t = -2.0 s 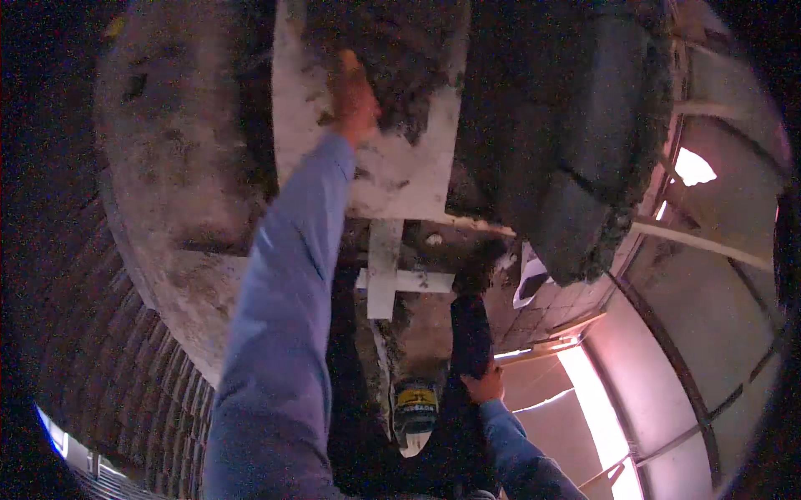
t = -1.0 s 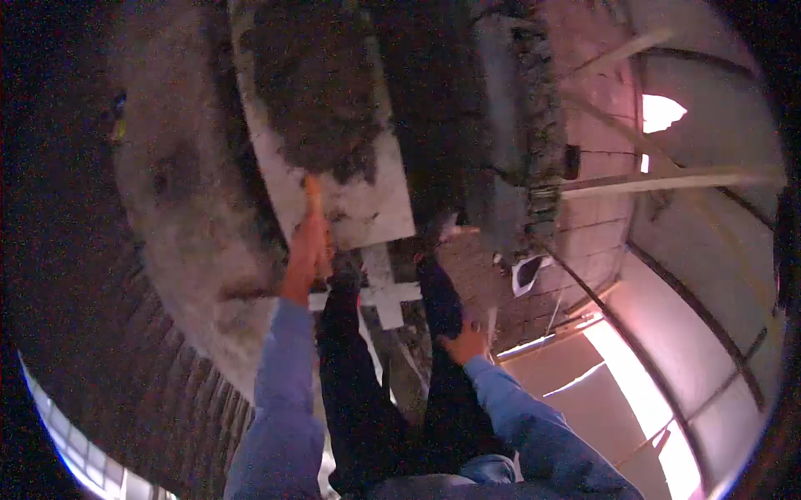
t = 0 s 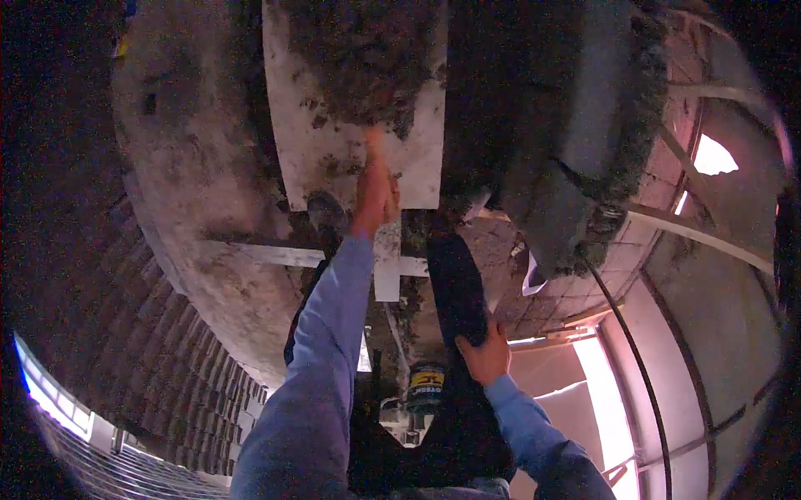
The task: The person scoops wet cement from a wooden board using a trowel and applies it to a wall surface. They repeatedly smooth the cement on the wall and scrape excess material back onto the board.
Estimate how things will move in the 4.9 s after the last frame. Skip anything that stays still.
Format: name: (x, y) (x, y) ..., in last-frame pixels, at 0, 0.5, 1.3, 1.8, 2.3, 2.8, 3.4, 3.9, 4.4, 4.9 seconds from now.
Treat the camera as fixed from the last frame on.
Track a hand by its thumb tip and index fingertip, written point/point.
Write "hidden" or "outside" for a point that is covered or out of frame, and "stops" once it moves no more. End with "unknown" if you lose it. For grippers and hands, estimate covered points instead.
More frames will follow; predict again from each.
trowel with orange wooden handle: (374, 132) (418, 184) (658, 105) (662, 123) (668, 129) (634, 140) (627, 165) (652, 77) (674, 45) (607, 103)
left hand: (373, 148)/(389, 174) (425, 216)/(424, 247) (669, 148)/(637, 133) (682, 178)/(645, 147) (688, 181)/(653, 155) (635, 192)/(608, 178) (632, 215)/(617, 204) (666, 135)/(644, 111) (673, 93)/(663, 55) (615, 150)/(589, 137)
right hand: (462, 341)/(488, 312) (459, 329)/(490, 301) (453, 322)/(485, 299) (449, 315)/(483, 296) (450, 319)/(482, 294) (454, 328)/(484, 306) stops

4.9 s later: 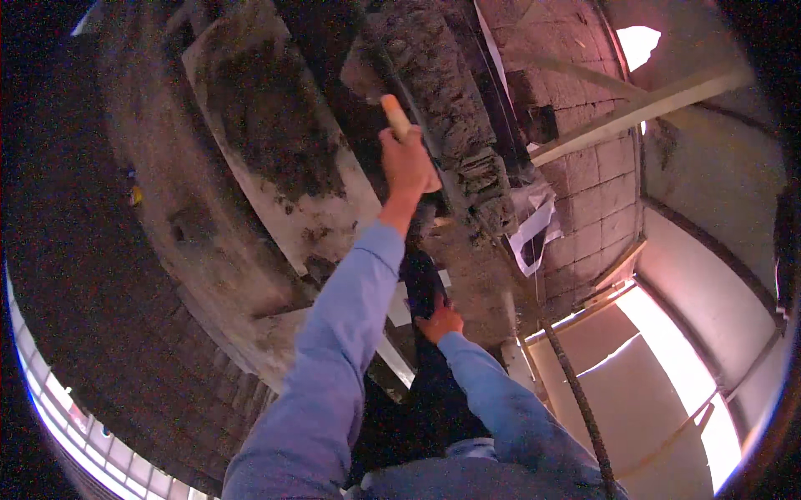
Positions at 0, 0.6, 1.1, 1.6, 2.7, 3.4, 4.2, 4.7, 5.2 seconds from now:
trowel with orange wooden handle: (388, 102) (448, 100) (404, 43) (394, 10) (212, 239) (102, 154) (94, 48) hidden hidden
left hand: (414, 127)/(400, 132) (488, 131)/(465, 133) (439, 51)/(430, 60) (432, 35)/(404, 36) (193, 275)/(196, 276) (67, 198)/(73, 200) unknown
right hand: (418, 320)/(443, 293) (417, 319)/(441, 292) (418, 322)/(444, 294) (419, 324)/(445, 297) (438, 270)/(444, 261) (235, 184)/(252, 173) (169, 148)/(176, 134) (161, 1)/(189, 10) outside

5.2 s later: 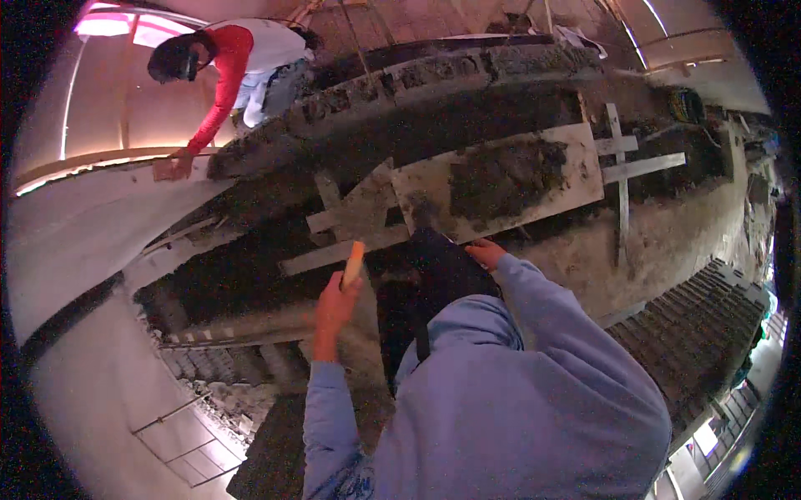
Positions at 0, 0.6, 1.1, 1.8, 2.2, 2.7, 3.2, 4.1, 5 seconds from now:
trowel with orange wooden handle: (358, 247) (328, 200) (375, 187) (386, 187) (409, 194) (461, 203) stops
left hand: (356, 280)/(347, 277) (312, 224)/(304, 216) (373, 207)/(364, 203) (389, 204)/(378, 194) (412, 207)/(405, 200) (436, 208)/(435, 198) (490, 288)/(478, 283) (642, 315)/(637, 308) (591, 375)/(586, 370)
right hand: (463, 249)/(468, 242) (473, 249)/(475, 252) (431, 267)/(448, 267) (427, 270)/(442, 270) (385, 303)/(409, 304) (440, 339)/(458, 340) (510, 391)/(505, 389) (596, 394)/(593, 389) (657, 340)/(656, 337)

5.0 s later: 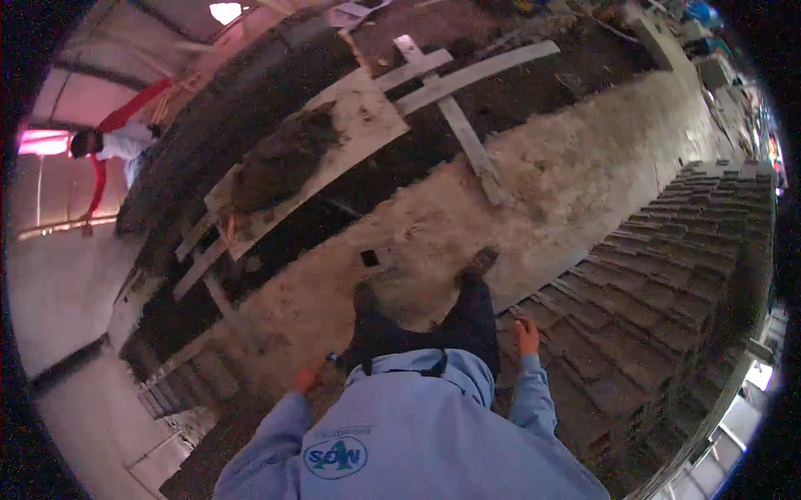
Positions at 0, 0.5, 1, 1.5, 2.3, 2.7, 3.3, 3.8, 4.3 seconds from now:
wide metal scraper: hidden hidden hidden hidden (305, 11) (305, 11) (304, 12) outside (261, 45)
left hand: (322, 357)/(321, 351) (396, 303)/(393, 301) (407, 60)/(403, 67) outside outside outside (317, 12)/(319, 17) outside (275, 48)/(278, 49)
right hand: (519, 319)/(523, 314) (592, 264)/(595, 258) (662, 140)/(660, 141) outside/(565, 4) outside outside outside outside outside

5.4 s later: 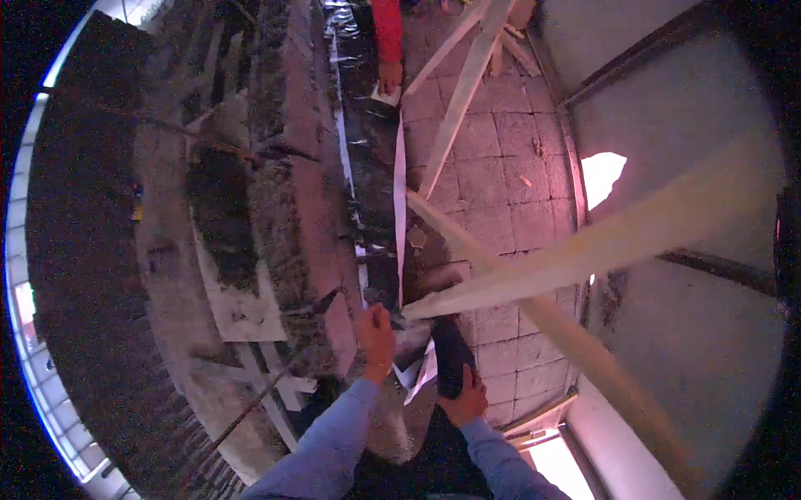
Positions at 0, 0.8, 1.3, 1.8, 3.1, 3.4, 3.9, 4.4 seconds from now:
left hand: (384, 311)/(380, 307) (305, 466)/(309, 462) (326, 486)/(327, 479) (286, 485)/(291, 486) (164, 431)/(168, 428) (156, 407)/(161, 407) (79, 309)/(82, 308) (80, 254)/(84, 256)
right hand: (438, 401)/(468, 366) (472, 408)/(483, 392) (492, 402)/(494, 390) (354, 464)/(362, 444) (204, 371)/(213, 355) (122, 337)/(128, 322) (161, 374)/(171, 374) (100, 265)/(106, 260)

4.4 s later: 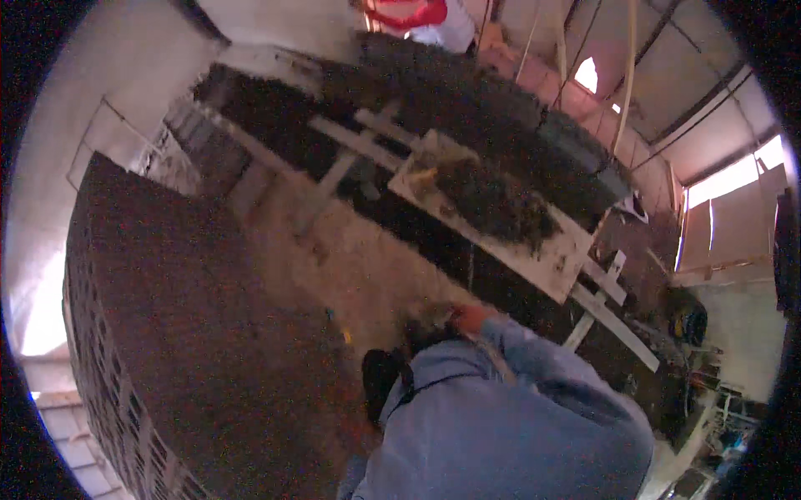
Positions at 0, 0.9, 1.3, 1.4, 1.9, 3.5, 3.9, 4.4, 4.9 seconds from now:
trowel with orange wooden handle: hidden (444, 179) (444, 179) (444, 179) (444, 179) (444, 179) (444, 179) (441, 170) (424, 172)
left hand: (358, 381)/(362, 382) (264, 131)/(266, 135) (339, 100)/(341, 103) (343, 91)/(344, 95) (352, 62)/(351, 65) (379, 128)/(376, 128) (393, 147)/(387, 149) (434, 174)/(425, 178) (412, 174)/(403, 172)
right hand: (459, 320)/(458, 312) (384, 302)/(388, 307) (385, 230)/(384, 239) (391, 214)/(388, 224) (389, 163)/(391, 173) (318, 221)/(318, 231) (339, 205)/(337, 226) (381, 228)/(387, 253) (371, 236)/(378, 255)

